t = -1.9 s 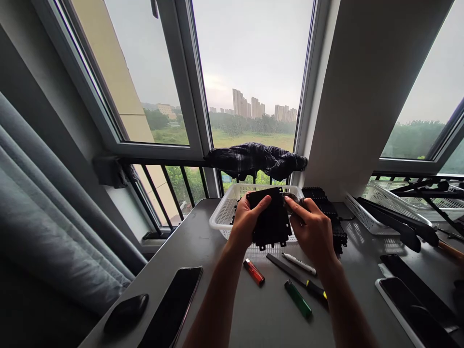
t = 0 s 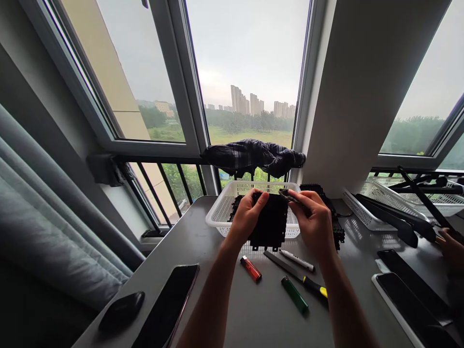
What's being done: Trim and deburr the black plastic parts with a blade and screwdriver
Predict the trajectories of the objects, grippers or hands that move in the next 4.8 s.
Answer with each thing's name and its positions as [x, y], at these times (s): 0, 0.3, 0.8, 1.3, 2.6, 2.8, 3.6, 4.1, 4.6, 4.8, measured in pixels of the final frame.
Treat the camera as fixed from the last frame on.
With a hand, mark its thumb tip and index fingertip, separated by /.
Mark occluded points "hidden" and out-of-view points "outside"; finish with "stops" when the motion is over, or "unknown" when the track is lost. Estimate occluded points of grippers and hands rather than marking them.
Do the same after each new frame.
black plastic plate: [270, 220] [268, 221] [269, 220] [273, 227] [265, 215] [281, 230] [255, 188] [295, 212] [279, 203] [277, 204]
crumpled gray cloth: [286, 195] [276, 206] [288, 204] [275, 204] [277, 209] [286, 199] [292, 210] [321, 189] [304, 186] [296, 190]
left hand: [271, 193]/[266, 200] [268, 191]/[263, 198] [265, 190]/[264, 198] [271, 192]/[270, 205] [249, 183]/[265, 191] [273, 189]/[288, 205] [249, 189]/[243, 185] [290, 219]/[285, 198] [282, 203]/[276, 191] [282, 204]/[273, 190]
right hand: [291, 202]/[288, 191] [278, 215]/[268, 210] [296, 212]/[291, 195] [280, 214]/[267, 211] [287, 219]/[280, 219] [290, 205]/[282, 201] [292, 206]/[292, 195] [324, 193]/[323, 188] [309, 194]/[304, 184] [297, 198]/[291, 187]

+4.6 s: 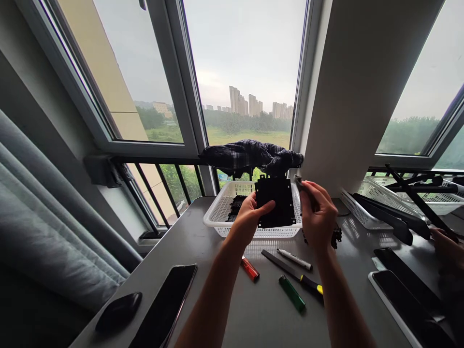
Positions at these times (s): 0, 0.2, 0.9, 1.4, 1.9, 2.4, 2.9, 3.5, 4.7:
black plastic plate: [275, 202] [273, 203] [259, 199] [260, 225] [266, 246] [260, 234] [266, 236] [279, 246] [278, 249]
crumpled gray cloth: [300, 186] [292, 190] [282, 204] [270, 295] [262, 324] stops
white marker pen: [294, 259] [294, 259] [294, 259] [294, 259] [293, 259] [291, 258] [297, 246] [304, 266] [300, 272]
left hand: [278, 202]/[273, 191] [278, 203]/[269, 189] [265, 193]/[258, 185] [256, 228]/[253, 236] [245, 250]/[243, 231] [255, 253]/[255, 249] [260, 258]/[261, 251] [271, 268]/[273, 262] [269, 266]/[271, 267]
right hand: [305, 193]/[300, 183] [293, 197]/[287, 186] [284, 213]/[272, 202] [272, 285]/[262, 286] [275, 264]/[273, 262] [294, 255]/[294, 254] [298, 251]/[298, 243] [298, 263]/[295, 264] [287, 266]/[289, 267]

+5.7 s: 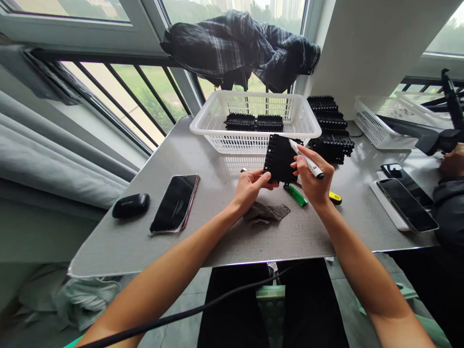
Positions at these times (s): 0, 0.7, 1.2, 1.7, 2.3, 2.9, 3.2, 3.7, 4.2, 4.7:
black plastic plate: [282, 159] [271, 156] [253, 150] [262, 165] [235, 101] [238, 137] [236, 132] [221, 113] stops
black plastic plate: hidden hidden hidden hidden hidden hidden hidden [331, 141] [331, 141] [345, 133]
white marker pen: [307, 159] [316, 145] [294, 170] [295, 172] stops
left hand: [273, 175]/[276, 177] [258, 167]/[261, 175] [236, 159]/[240, 168] [239, 153]/[240, 172] [212, 86]/[212, 96] [232, 131]/[228, 129] [231, 117]/[226, 115] [201, 181]/[206, 173] [236, 179]/[241, 175] [240, 151]/[246, 151]
right hand: [299, 158]/[296, 147] [302, 159]/[307, 140] [302, 177]/[291, 174] [288, 159]/[281, 164] [252, 103]/[254, 108] [238, 133]/[243, 136] [235, 121]/[241, 123] [322, 164]/[315, 156] [341, 147]/[334, 143] [353, 157]/[347, 148]

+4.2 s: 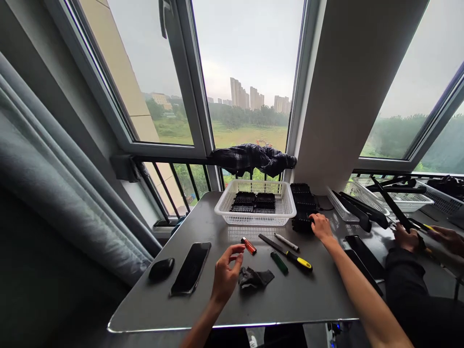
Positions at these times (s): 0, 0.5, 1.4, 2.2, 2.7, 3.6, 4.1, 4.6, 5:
black plastic plate: [305, 219] [306, 220] [279, 203] [268, 197] [269, 195] [274, 197] stops
green lighter: [279, 263] [279, 263] [279, 263] [278, 253] [272, 201] [267, 203] stops
left hand: [243, 254]/[245, 250] [246, 238]/[249, 236] [268, 204]/[266, 199] [259, 199]/[257, 194] [259, 199]/[257, 195] [264, 202]/[263, 199] stops
right hand: [313, 223]/[309, 219] [313, 236]/[309, 229] [291, 227]/[291, 219] [277, 258]/[275, 255] [271, 197]/[266, 203] [270, 198]/[268, 211] [270, 196]/[269, 211] [269, 198]/[268, 211] [267, 200]/[267, 211]

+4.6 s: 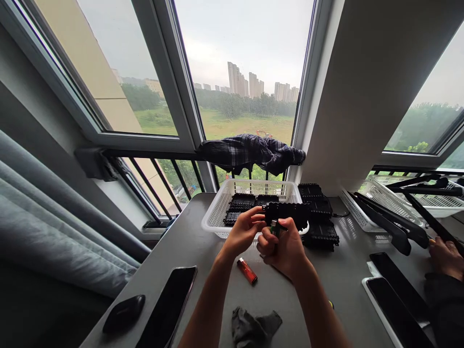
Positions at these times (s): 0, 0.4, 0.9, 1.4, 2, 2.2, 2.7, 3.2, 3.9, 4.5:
black plastic plate: [286, 214] [286, 216] [287, 216] [284, 213] [287, 216] [285, 215] [278, 212] [275, 212] [283, 213] [268, 200]
green lighter: [274, 229] [272, 231] [272, 230] [278, 227] [274, 228] [277, 226] [286, 223] [295, 219] [280, 225] [297, 216]
left hand: [269, 222]/[268, 213] [268, 223]/[267, 213] [268, 225]/[270, 215] [265, 223]/[265, 213] [267, 225]/[269, 215] [266, 224]/[267, 213] [260, 221]/[259, 209] [257, 220]/[252, 207] [264, 223]/[266, 212] [257, 212]/[251, 202]
right hand: [278, 221]/[278, 241] [276, 225]/[277, 242] [277, 224]/[277, 240] [283, 220]/[282, 238] [279, 223]/[279, 239] [282, 221]/[282, 237] [291, 218]/[290, 233] [301, 215]/[301, 229] [284, 220]/[285, 236] [282, 214]/[292, 226]

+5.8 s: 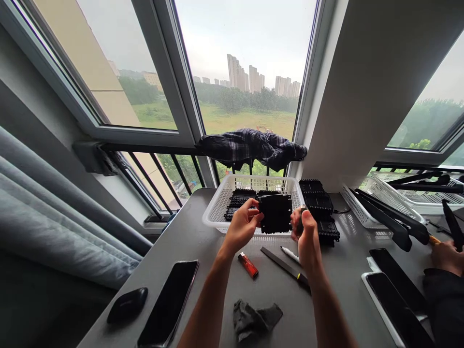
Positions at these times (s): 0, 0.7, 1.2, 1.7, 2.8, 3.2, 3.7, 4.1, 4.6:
black plastic plate: [276, 214] [280, 212] [281, 212] [279, 210] [259, 195] [259, 196] [263, 197] [265, 202] [267, 202]
green lighter: [301, 218] [276, 223] [277, 223] [279, 221] [293, 216] [295, 213] [300, 211] [305, 210] [307, 210]
left hand: [267, 215]/[261, 210] [262, 220]/[263, 218] [262, 220]/[263, 218] [260, 219]/[262, 217] [253, 202]/[242, 201] [259, 208]/[243, 195] [259, 210]/[253, 195] [255, 206]/[254, 200] [255, 209]/[256, 203]
right hand: [300, 210]/[296, 224] [279, 219]/[279, 232] [281, 220]/[280, 231] [284, 217]/[281, 228] [275, 212]/[287, 221] [270, 216]/[284, 215] [280, 212]/[294, 212] [286, 211]/[298, 211] [288, 210]/[300, 215]

